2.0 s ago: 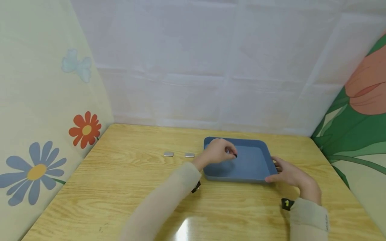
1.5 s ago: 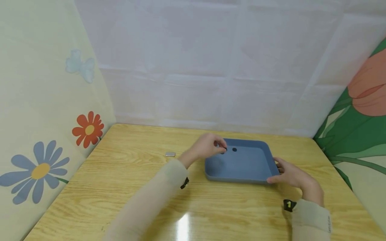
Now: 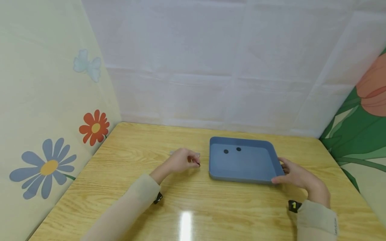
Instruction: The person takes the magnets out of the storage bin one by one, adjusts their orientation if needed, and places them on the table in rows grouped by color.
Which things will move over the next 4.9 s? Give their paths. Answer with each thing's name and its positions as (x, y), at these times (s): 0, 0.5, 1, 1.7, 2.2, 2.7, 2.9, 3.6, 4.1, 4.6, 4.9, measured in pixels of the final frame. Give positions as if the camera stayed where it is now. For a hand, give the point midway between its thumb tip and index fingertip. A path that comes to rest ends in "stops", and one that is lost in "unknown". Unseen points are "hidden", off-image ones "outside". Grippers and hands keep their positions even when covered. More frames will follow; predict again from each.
left hand: (193, 166) (191, 167) (191, 167) (202, 155) (212, 151) (217, 151) (218, 152) (220, 152) (222, 153) (223, 158) (224, 158)

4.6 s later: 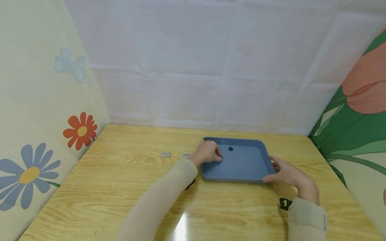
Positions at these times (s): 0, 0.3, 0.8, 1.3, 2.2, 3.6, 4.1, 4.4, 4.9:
black round magnet: (219, 152) (219, 152) (219, 152) (217, 148) (211, 148) (177, 160) (177, 165) stops
left hand: (215, 159) (216, 158) (216, 155) (214, 152) (208, 151) (172, 162) (171, 168) stops

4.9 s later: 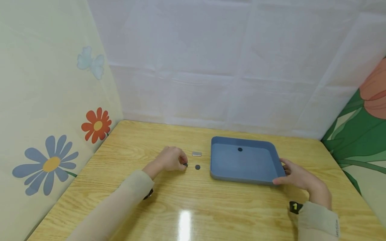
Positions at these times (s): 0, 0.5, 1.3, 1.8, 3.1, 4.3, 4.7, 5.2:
black round magnet: (240, 149) (240, 149) (240, 149) (240, 149) (240, 149) (239, 153) stops
left hand: (180, 167) (179, 167) (193, 156) (206, 152) (230, 152) (234, 156) (234, 159) (234, 160)

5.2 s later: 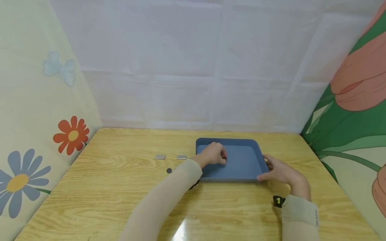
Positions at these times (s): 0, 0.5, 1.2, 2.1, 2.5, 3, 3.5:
black round magnet: (224, 155) (224, 153) (216, 148) (193, 148) (181, 148) (166, 150) (158, 157)
left hand: (220, 160) (220, 155) (213, 150) (188, 149) (176, 149) (161, 152) (153, 158)

